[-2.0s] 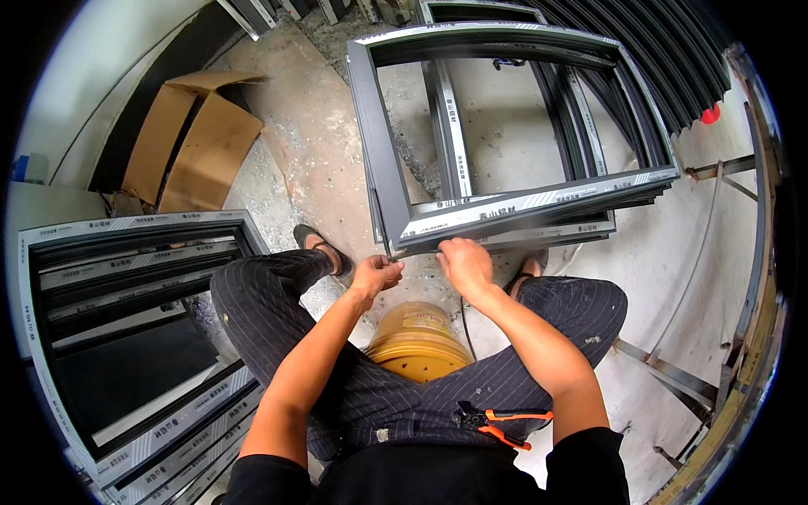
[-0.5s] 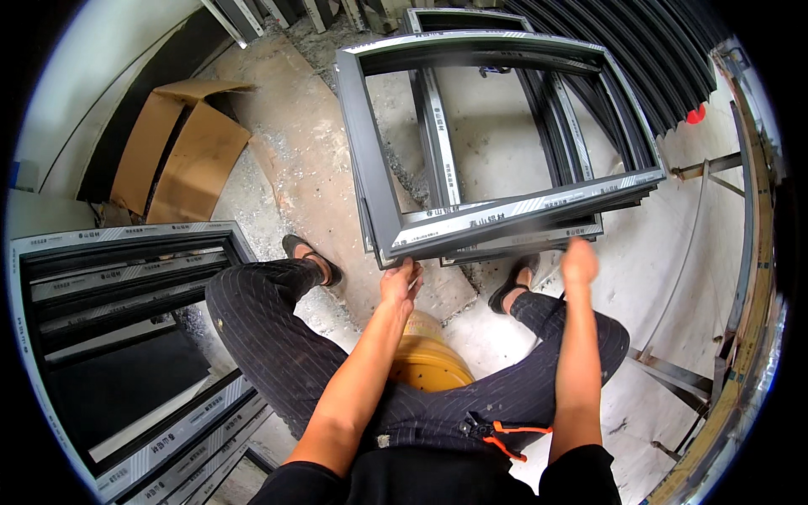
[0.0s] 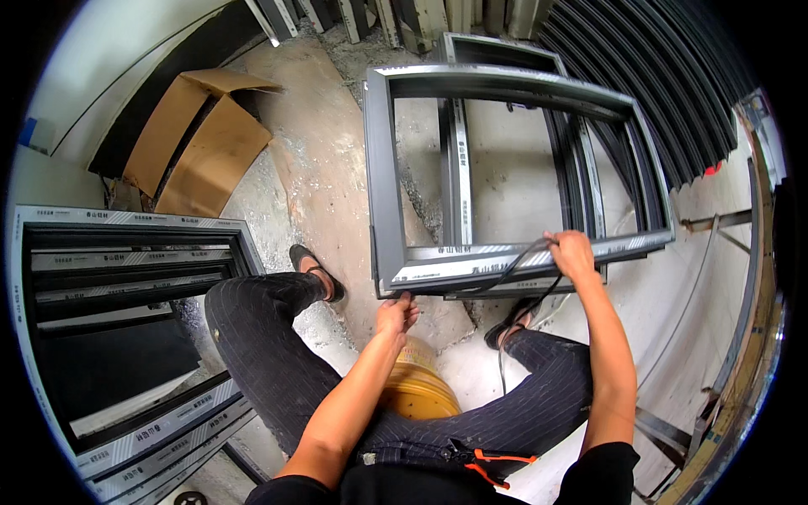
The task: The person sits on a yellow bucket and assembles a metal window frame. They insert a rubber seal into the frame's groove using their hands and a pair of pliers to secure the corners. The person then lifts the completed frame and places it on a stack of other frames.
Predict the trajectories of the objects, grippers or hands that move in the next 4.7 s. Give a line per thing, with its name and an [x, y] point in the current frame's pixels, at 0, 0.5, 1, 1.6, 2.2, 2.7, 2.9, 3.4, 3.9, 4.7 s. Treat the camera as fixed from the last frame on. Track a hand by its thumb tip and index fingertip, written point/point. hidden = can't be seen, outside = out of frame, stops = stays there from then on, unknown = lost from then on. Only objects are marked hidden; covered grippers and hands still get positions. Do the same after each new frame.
gray metal window frame: [515, 174] [447, 177] [444, 180] [461, 191] [470, 195] [477, 194] [472, 196] [482, 198] [498, 200] [508, 202]
black rubber seal strip: [528, 252] [420, 247] [450, 278] [534, 316] [548, 322] [550, 320] [544, 319] [548, 323] [542, 324] [553, 344]
left hand: [409, 292]/[410, 299] [289, 205]/[298, 209] [285, 203]/[293, 206] [296, 212]/[302, 214] [319, 223]/[323, 225] [345, 237]/[346, 243] [349, 242]/[348, 250] [375, 250]/[365, 254] [387, 261]/[392, 274] [420, 275]/[420, 277]
right hand: [551, 242]/[558, 243] [426, 252]/[433, 246] [613, 337]/[616, 326] [618, 343]/[617, 338] [617, 340]/[616, 337] [614, 340]/[614, 336] [613, 339]/[612, 335] [611, 345]/[611, 338] [594, 355]/[597, 351] [586, 363]/[587, 365]

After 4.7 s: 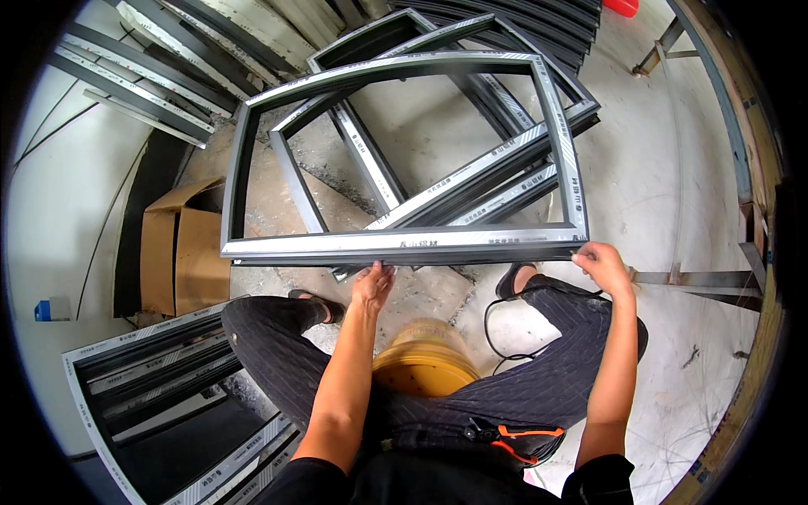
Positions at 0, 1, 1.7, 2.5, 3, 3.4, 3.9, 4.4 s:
gray metal window frame: [404, 158] [426, 163] [425, 158] [380, 166] [387, 173] stops
black rubber seal strip: [530, 259] [541, 265] [531, 263] [453, 314] [479, 331] [480, 336] [477, 331] [471, 331]
left hand: [376, 261]/[380, 263] [423, 261]/[424, 263] [303, 264]/[316, 269] [279, 216]/[268, 219] [338, 259]/[352, 264] [356, 265]/[363, 266] [368, 274]/[376, 278] [386, 283]/[388, 290]
right hand: [576, 259]/[581, 261] [572, 264]/[577, 266] [560, 242]/[562, 233] [472, 324]/[470, 309] [494, 342]/[493, 331] [492, 347]/[492, 343] [492, 341]/[497, 340] [483, 341]/[491, 338]

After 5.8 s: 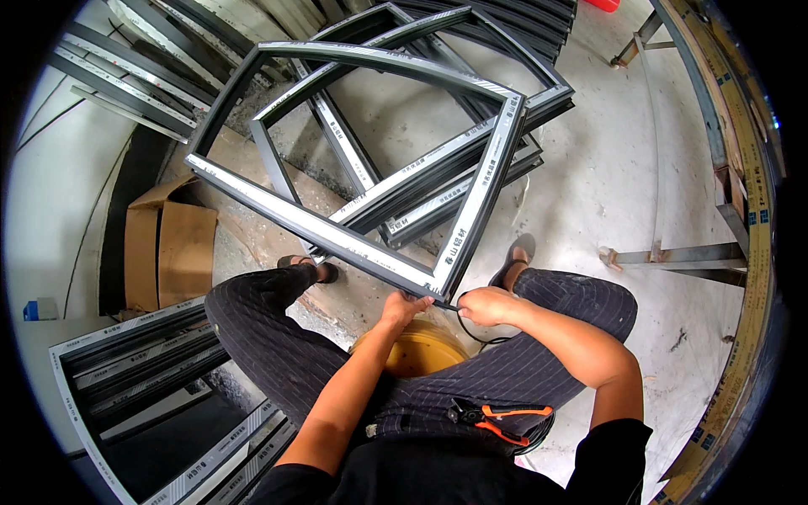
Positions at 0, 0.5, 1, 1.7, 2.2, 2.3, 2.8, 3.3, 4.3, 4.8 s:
gray metal window frame: [364, 162] [366, 159] [363, 156] [425, 138] [421, 118] [417, 117] [413, 111] stops
black rubber seal strip: [447, 307] [452, 302] [460, 311] [460, 311] [373, 289] [375, 291] [387, 294] [391, 297] [387, 300] [386, 301]
orange-handled pliers: [490, 418] [490, 418] [490, 418] [490, 418] [490, 418] [490, 418] [498, 389] [472, 371] [424, 283] [420, 284]
left hand: [431, 300]/[423, 301] [347, 260]/[343, 271] [296, 209]/[271, 214] [338, 138]/[316, 129] [363, 267]/[376, 270] [373, 280]/[388, 282] [383, 287]/[391, 292] [386, 288]/[392, 293] [385, 288]/[387, 289] [384, 289]/[384, 289]
right hand: [463, 314]/[469, 312] [464, 296]/[472, 293] [449, 231]/[465, 226] [442, 242]/[465, 244] [424, 217]/[439, 216] [417, 230]/[433, 225] [450, 408]/[449, 390] [439, 379]/[432, 335] [406, 299]/[409, 288] [403, 296]/[410, 288]

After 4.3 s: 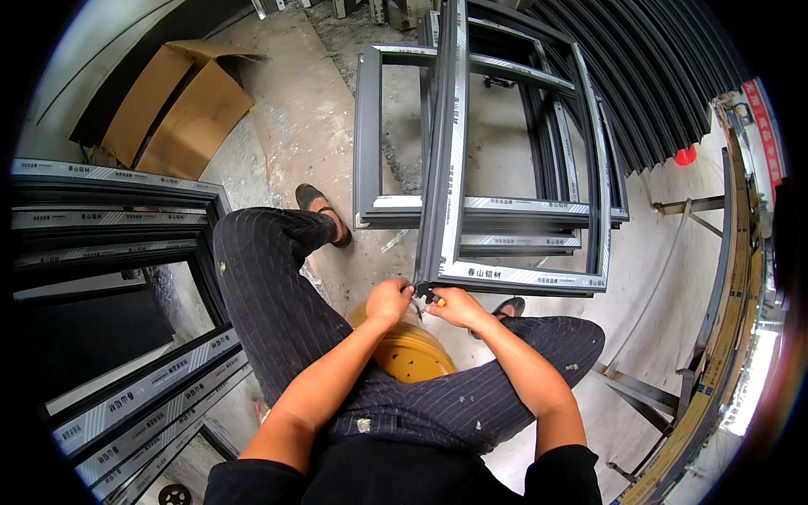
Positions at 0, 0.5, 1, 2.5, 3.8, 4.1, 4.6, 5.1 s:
black rubber seal strip: [415, 304] [416, 305] [412, 306] [412, 292] [469, 290] stops
orange-handled pliers: [436, 298] [430, 296] [463, 320] [487, 426] stops
left hand: [411, 289]/[409, 290] [411, 290]/[407, 288] [409, 287]/[404, 290] [408, 269]/[405, 274] [414, 283]/[411, 286] stops
right hand: [428, 310]/[431, 300] [427, 307]/[434, 300] [462, 333]/[479, 332] [398, 301]/[393, 305] [492, 299]/[497, 298] stops

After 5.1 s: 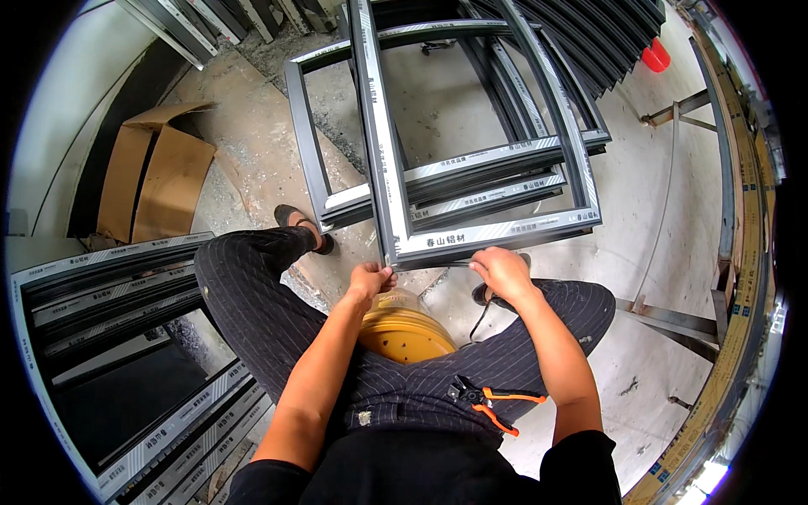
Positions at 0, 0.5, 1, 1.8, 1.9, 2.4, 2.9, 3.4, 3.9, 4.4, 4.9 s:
gray metal window frame: [467, 114] [467, 114] [467, 114] [467, 114] [467, 114] [467, 114] [470, 113] [443, 104] [433, 107] [429, 108] [439, 109]
black rubber seal strip: [442, 264] [446, 268] [436, 289] [437, 260] [434, 261] [439, 262] [444, 262] [418, 258] [497, 245] [498, 246] [508, 245]
left hand: [390, 267]/[391, 273] [391, 270]/[392, 273] [380, 264]/[376, 264] [387, 267]/[386, 274] [387, 267]/[386, 274] [389, 267]/[387, 275] [404, 266]/[407, 268] [338, 235]/[343, 240] [326, 229]/[332, 231] [352, 231]/[355, 233] [391, 235]/[394, 239]
right hand: [474, 266]/[479, 265] [470, 272]/[472, 278] [466, 291]/[466, 299] [471, 260]/[473, 256] [467, 262]/[469, 256] [472, 265]/[480, 264] [470, 265]/[477, 267] [462, 279]/[465, 265] [565, 259]/[570, 254] [556, 259]/[560, 257] [555, 257]/[560, 254]

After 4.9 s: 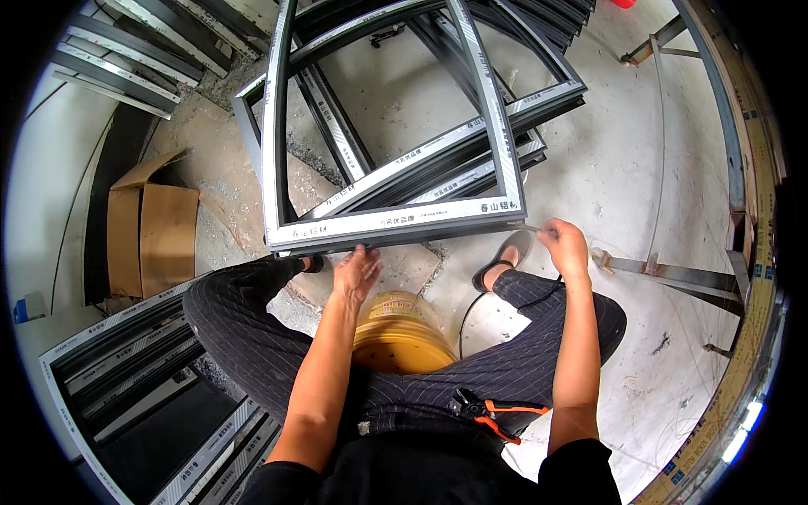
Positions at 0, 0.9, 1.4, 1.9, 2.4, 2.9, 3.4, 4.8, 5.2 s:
gray metal window frame: [385, 104] [381, 107] [383, 107] [389, 109] [388, 111] [383, 99] [369, 90] [376, 112] [376, 112]
black rubber seal strip: [486, 231] [485, 232] [495, 232] [506, 231] [509, 233] [503, 252] [462, 307] [396, 301] [410, 306]
orange-handled pliers: [492, 412] [492, 412] [492, 412] [492, 412] [492, 412] [492, 412] [492, 412] [492, 412] [440, 370]
left hand: [364, 246]/[369, 248] [339, 246]/[345, 251] [413, 245]/[418, 253] [446, 235]/[447, 239] [465, 230]/[464, 236] [288, 252]/[296, 257] [269, 235]/[287, 244] [373, 277]/[388, 278] [394, 289]/[401, 288]
right hand: [541, 235]/[547, 230] [537, 236]/[543, 231] [538, 239]/[543, 237] [535, 240]/[540, 238] [534, 241]/[540, 240] [506, 215]/[510, 200] [430, 237]/[449, 221] [414, 327]/[424, 317] [430, 393]/[436, 366]

